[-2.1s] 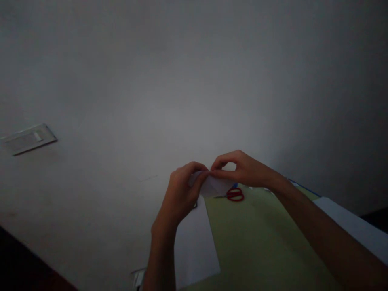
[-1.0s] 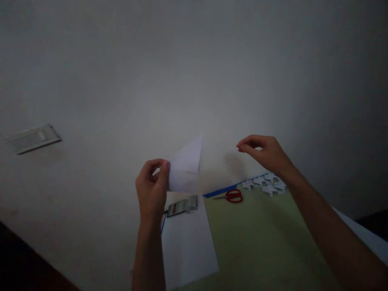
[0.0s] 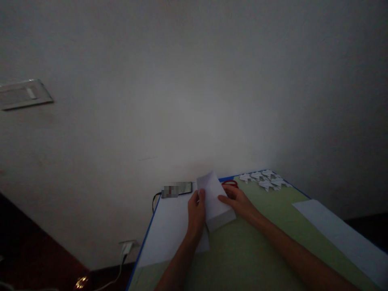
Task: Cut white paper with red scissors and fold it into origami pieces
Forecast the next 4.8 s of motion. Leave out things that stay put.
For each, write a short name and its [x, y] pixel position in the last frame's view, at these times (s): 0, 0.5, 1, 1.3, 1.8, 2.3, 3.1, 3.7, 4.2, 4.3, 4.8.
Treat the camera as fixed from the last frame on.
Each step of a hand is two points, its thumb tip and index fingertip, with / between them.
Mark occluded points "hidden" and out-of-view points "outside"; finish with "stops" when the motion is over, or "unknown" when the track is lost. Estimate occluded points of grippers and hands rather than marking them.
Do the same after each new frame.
left hand: [206, 189]/[209, 195] [213, 194]/[212, 192] [205, 191]/[204, 191] [208, 195]/[206, 194] [214, 196]/[212, 192] [217, 198]/[217, 192] [216, 198]/[215, 191] [217, 197]/[212, 188] [214, 197]/[214, 189] [209, 193]/[214, 190] [214, 196]/[215, 189]
right hand: [218, 197]/[216, 189] [219, 194]/[216, 180] [213, 203]/[206, 195] [213, 199]/[211, 188] [215, 195]/[213, 192] [217, 194]/[211, 190] [217, 196]/[214, 192] [219, 190]/[218, 182] [219, 191]/[218, 183] [219, 191]/[218, 184] [218, 194]/[215, 186]

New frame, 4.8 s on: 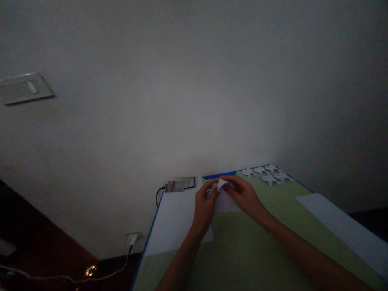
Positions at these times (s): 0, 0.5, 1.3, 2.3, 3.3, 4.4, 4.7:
folded white paper: [223, 196] [223, 197] [221, 202] [224, 200] [227, 208] [225, 204] [225, 205]
left hand: [220, 188]/[221, 181] [219, 187]/[220, 183] [216, 189]/[216, 191] [216, 188]/[216, 191] [222, 197]/[222, 198] [223, 194]/[222, 195] [223, 191]/[223, 196]
right hand: [224, 186]/[221, 179] [224, 188]/[220, 181] [224, 194]/[217, 188] [227, 189]/[221, 186] [223, 198]/[225, 197] [224, 195]/[225, 197] [224, 194]/[227, 197]

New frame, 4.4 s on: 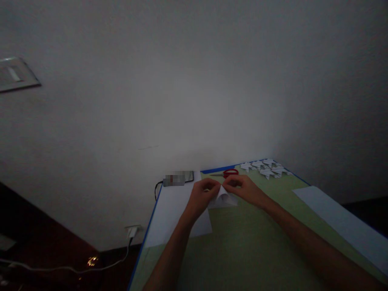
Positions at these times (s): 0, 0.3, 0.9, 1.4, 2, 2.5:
right hand: [222, 188]/[224, 190] [223, 187]/[225, 190] [221, 187]/[222, 187] [222, 185]/[224, 186] [224, 183]/[224, 185] [225, 179]/[226, 181]

